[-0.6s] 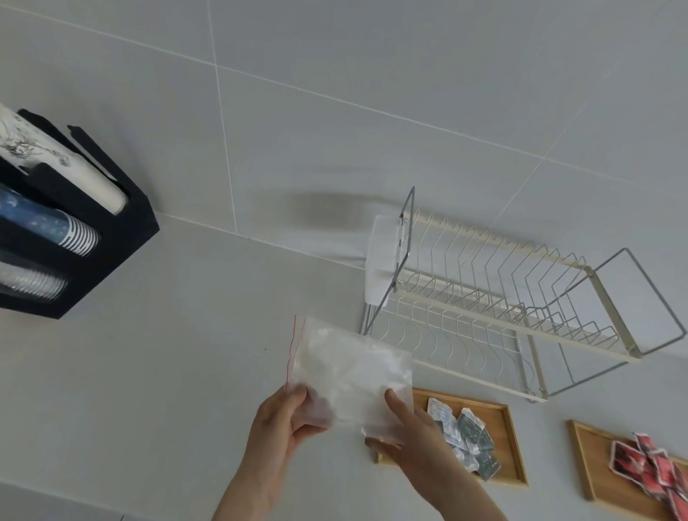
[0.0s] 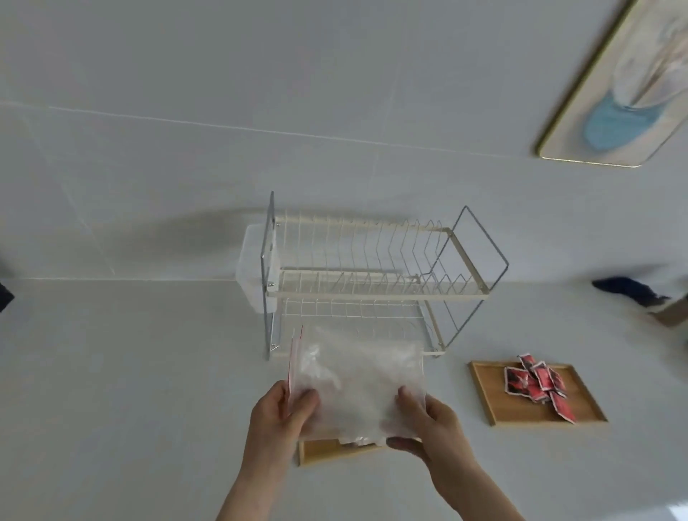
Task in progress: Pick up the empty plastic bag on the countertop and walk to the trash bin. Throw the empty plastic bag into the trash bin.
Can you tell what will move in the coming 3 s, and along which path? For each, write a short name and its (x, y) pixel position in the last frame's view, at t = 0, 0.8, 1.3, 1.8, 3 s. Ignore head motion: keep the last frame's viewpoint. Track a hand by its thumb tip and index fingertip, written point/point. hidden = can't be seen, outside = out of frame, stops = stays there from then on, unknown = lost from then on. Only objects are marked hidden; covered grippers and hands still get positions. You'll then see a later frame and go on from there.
clear plastic zip bag: (357, 385) outside outside outside outside
left hand: (319, 398)/(313, 405) outside outside outside outside
right hand: (398, 395)/(388, 405) outside outside outside outside

